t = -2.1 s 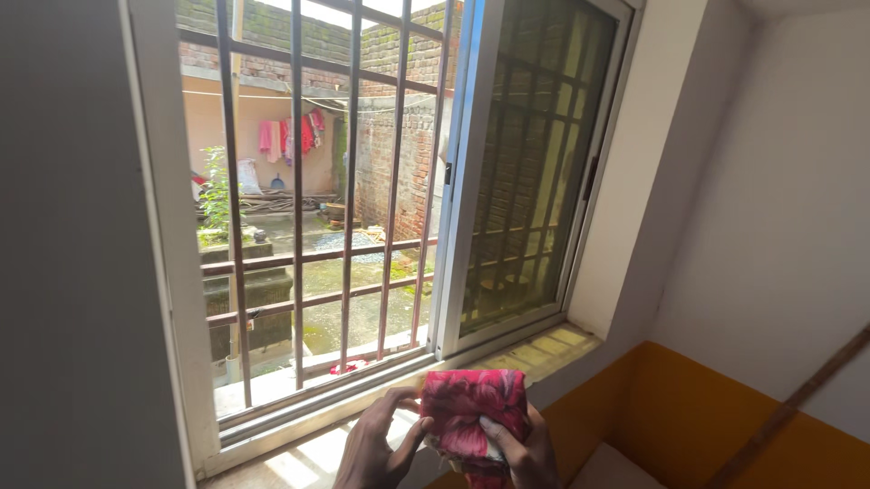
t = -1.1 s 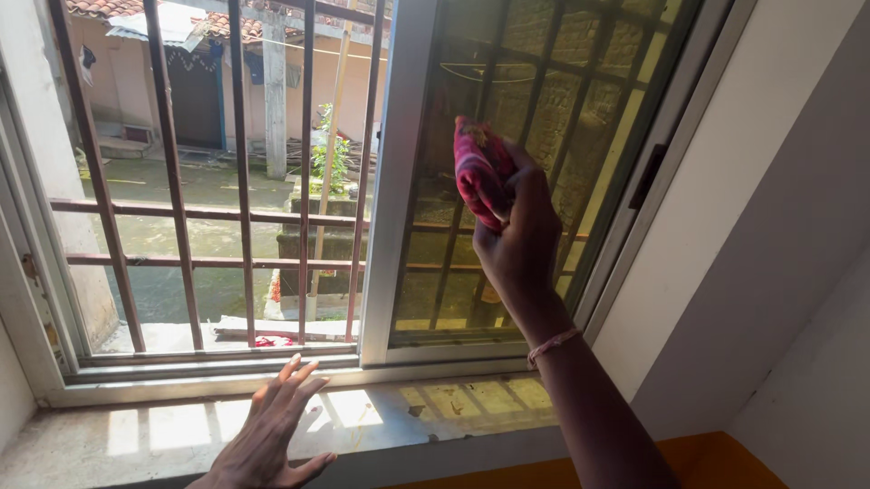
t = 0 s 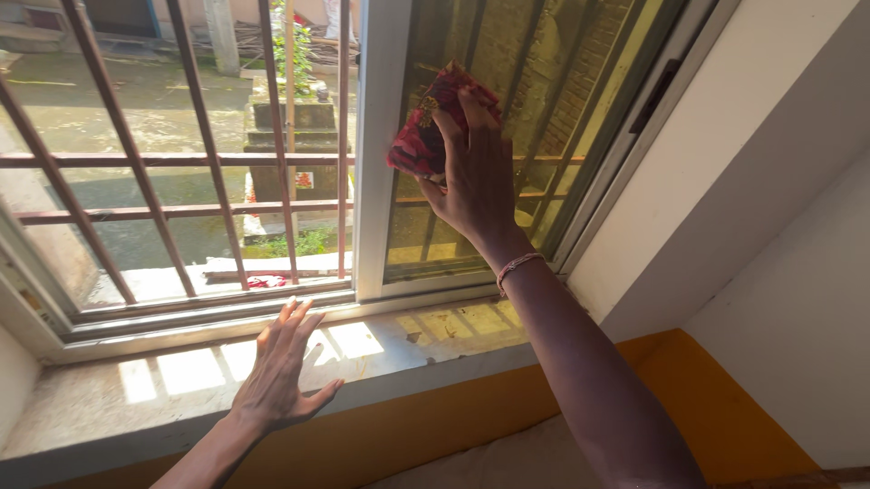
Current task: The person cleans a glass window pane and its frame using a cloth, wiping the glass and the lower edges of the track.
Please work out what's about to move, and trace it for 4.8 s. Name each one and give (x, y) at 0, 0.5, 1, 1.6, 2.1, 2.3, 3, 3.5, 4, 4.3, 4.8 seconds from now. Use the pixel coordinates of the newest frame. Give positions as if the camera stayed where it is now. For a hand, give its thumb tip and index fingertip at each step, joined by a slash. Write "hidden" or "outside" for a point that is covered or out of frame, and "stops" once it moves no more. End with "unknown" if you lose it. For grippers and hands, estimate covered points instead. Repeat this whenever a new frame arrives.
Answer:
pink patterned cloth: (436, 122) (440, 78) (491, 66) (481, 107) (507, 105) (525, 90) (499, 93) (488, 66) (477, 51) outside (421, 26)
left hand: (339, 385)/(322, 310) (406, 252)/(376, 186) (402, 220)/(370, 163) (497, 189)/(459, 119) (498, 154)/(487, 112) (492, 149)/(491, 106) (412, 131)/(422, 66) (412, 122)/(425, 65) (393, 111)/(400, 51) (380, 113)/(396, 61) (377, 111)/(356, 56)
right hand: (424, 178)/(440, 119) (403, 120)/(436, 56) (465, 102)/(500, 51) (473, 135)/(496, 77) (496, 137)/(510, 91) (502, 127)/(514, 87) (460, 122)/(483, 69) (455, 98)/(458, 50) (439, 92)/(443, 38) outside (409, 73)/(396, 17)

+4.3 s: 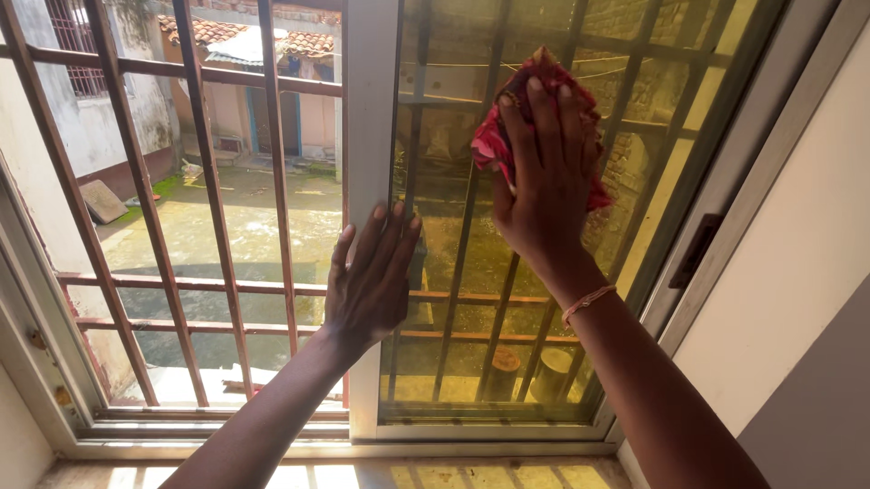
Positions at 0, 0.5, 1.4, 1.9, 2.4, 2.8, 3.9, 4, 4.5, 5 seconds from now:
pink patterned cloth: (536, 125) (435, 191) (365, 15) (365, 27) (352, 106) outside outside outside outside (579, 141)
left hand: (393, 267)/(408, 221) (389, 266)/(366, 220) (384, 269)/(338, 222) (382, 268)/(337, 219) (379, 266)/(332, 215) (376, 264)/(331, 214) (373, 251)/(312, 195) (368, 250)/(306, 193) (378, 246)/(320, 188) (370, 219)/(320, 168)
right hand: (498, 164)/(505, 108) (424, 231)/(407, 186) (349, 42)/outside (347, 50)/(311, 4) (332, 141)/(309, 108) outside outside outside (437, 9)/outside (547, 177)/(554, 137)

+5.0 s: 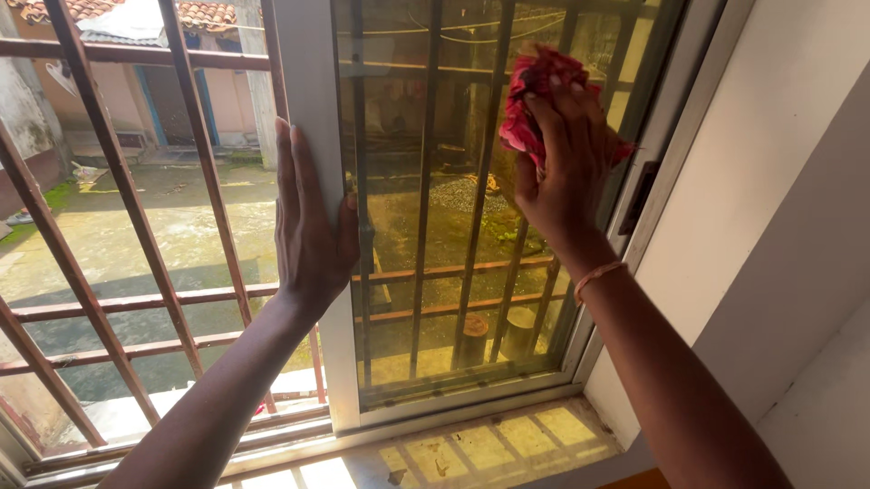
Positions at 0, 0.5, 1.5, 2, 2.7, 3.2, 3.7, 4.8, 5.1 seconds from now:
pink patterned cloth: (546, 103) (515, 121) (672, 87) (713, 58) (649, 182) (618, 278) (579, 372) (558, 388) (563, 380)
left hand: (345, 191)/(290, 135) (338, 187)/(287, 129) (339, 190)/(290, 134) (349, 183)/(294, 124) (339, 198)/(293, 142) (344, 215)/(316, 167) (338, 215)/(314, 166) (348, 230)/(313, 184) (359, 272)/(317, 231)
right hand: (515, 141)/(524, 100) (490, 150)/(496, 124) (637, 126)/(654, 97) (670, 52)/(693, 16) (638, 208)/(657, 182) (609, 301)/(621, 281) (575, 388)/(580, 376) (551, 394)/(557, 381) (559, 383)/(567, 377)

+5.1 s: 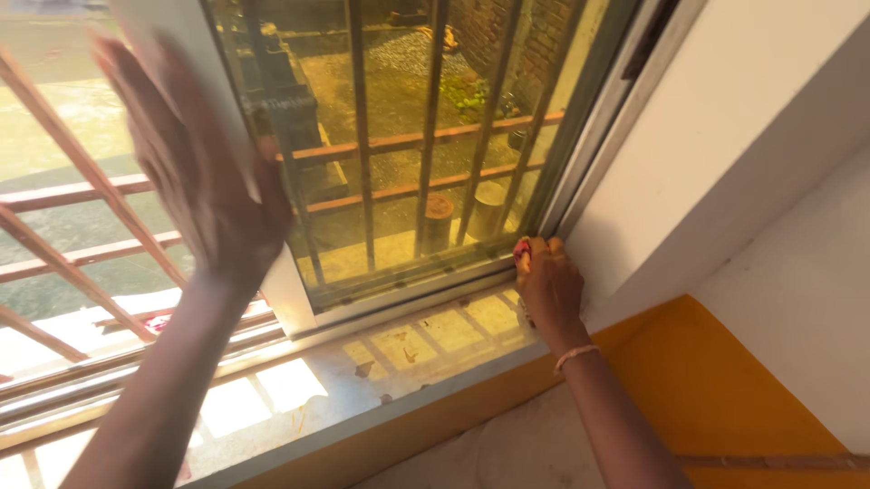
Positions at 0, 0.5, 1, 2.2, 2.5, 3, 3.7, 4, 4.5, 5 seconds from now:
pink patterned cloth: (526, 251) (507, 254) (417, 281) (373, 297) (391, 300) (378, 306) (333, 320) (347, 316) (336, 322) (327, 326)
left hand: (260, 138)/(176, 73) (276, 160)/(240, 92) (262, 165)/(234, 103) (254, 178)/(241, 125) (267, 178)/(254, 121) (271, 184)/(262, 128) (279, 194)/(280, 131) (280, 191)/(283, 135) (293, 194)/(299, 138) (295, 232)/(237, 195)
right hand: (523, 255)/(531, 248) (509, 268)/(513, 250) (413, 288)/(424, 293) (364, 302)/(375, 299) (387, 297)/(394, 291) (377, 307)/(389, 304) (330, 325)/(335, 325) (346, 322)/(353, 314) (333, 327)/(341, 323) (325, 328)/(332, 323)

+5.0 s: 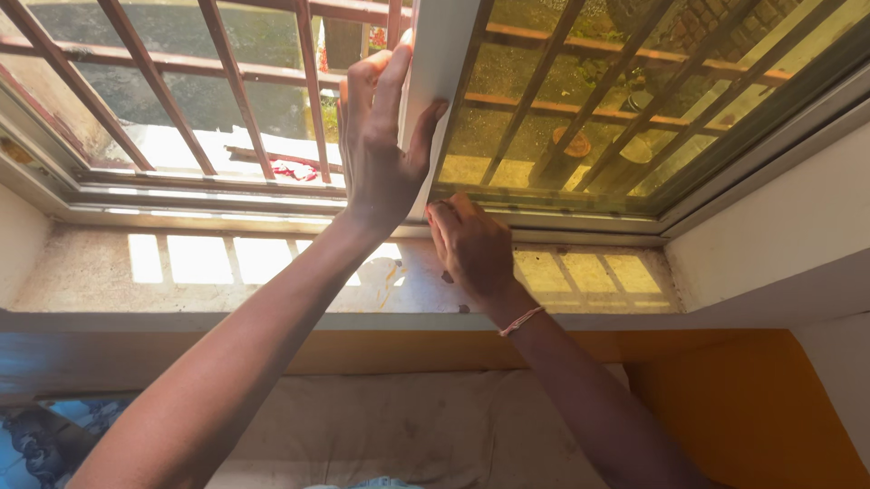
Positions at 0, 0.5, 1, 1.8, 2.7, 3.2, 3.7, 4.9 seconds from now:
pink patterned cloth: (430, 213) (425, 219) (431, 224) (438, 219) (457, 228) (662, 252) (560, 249) (589, 248)
left hand: (440, 104)/(405, 42) (437, 104)/(402, 54) (439, 110)/(406, 55) (437, 107)/(408, 67) (437, 107)/(411, 76) (438, 111)/(412, 69) (436, 108)/(407, 67) (399, 270)/(360, 206)
right hand: (428, 214)/(435, 211) (420, 219)/(431, 219) (426, 223)/(441, 223) (434, 222)/(444, 224) (442, 220)/(448, 218) (645, 255)/(674, 241) (550, 258)/(570, 243) (586, 260)/(607, 233)

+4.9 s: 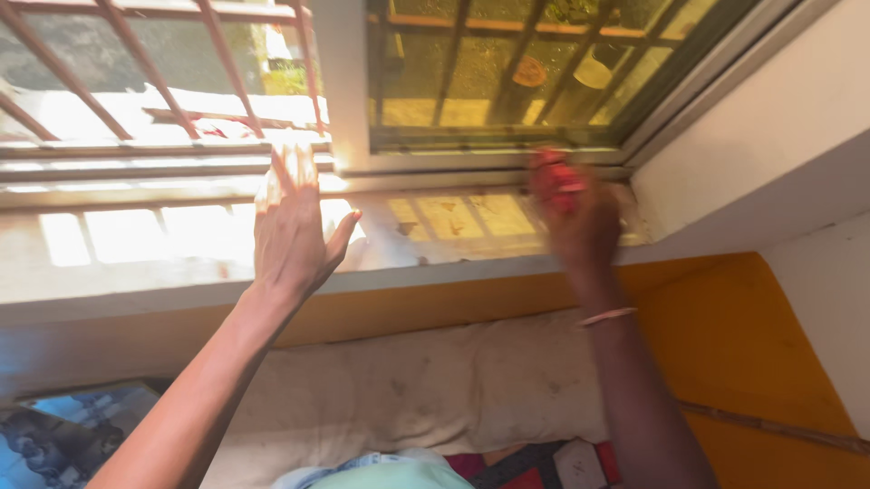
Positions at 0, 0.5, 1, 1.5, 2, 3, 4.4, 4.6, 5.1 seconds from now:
pink patterned cloth: (556, 181) (448, 202) (590, 199) (351, 198) (441, 208) outside outside outside outside
left hand: (358, 214)/(306, 144) (344, 225)/(297, 164) (340, 231)/(292, 170) (322, 219)/(290, 173) (209, 221)/(180, 184) outside outside outside outside
right hand: (553, 194)/(574, 163) (463, 218)/(471, 194) (570, 217)/(595, 193) (350, 223)/(359, 205) (433, 225)/(455, 200) (3, 219)/outside outside outside outside

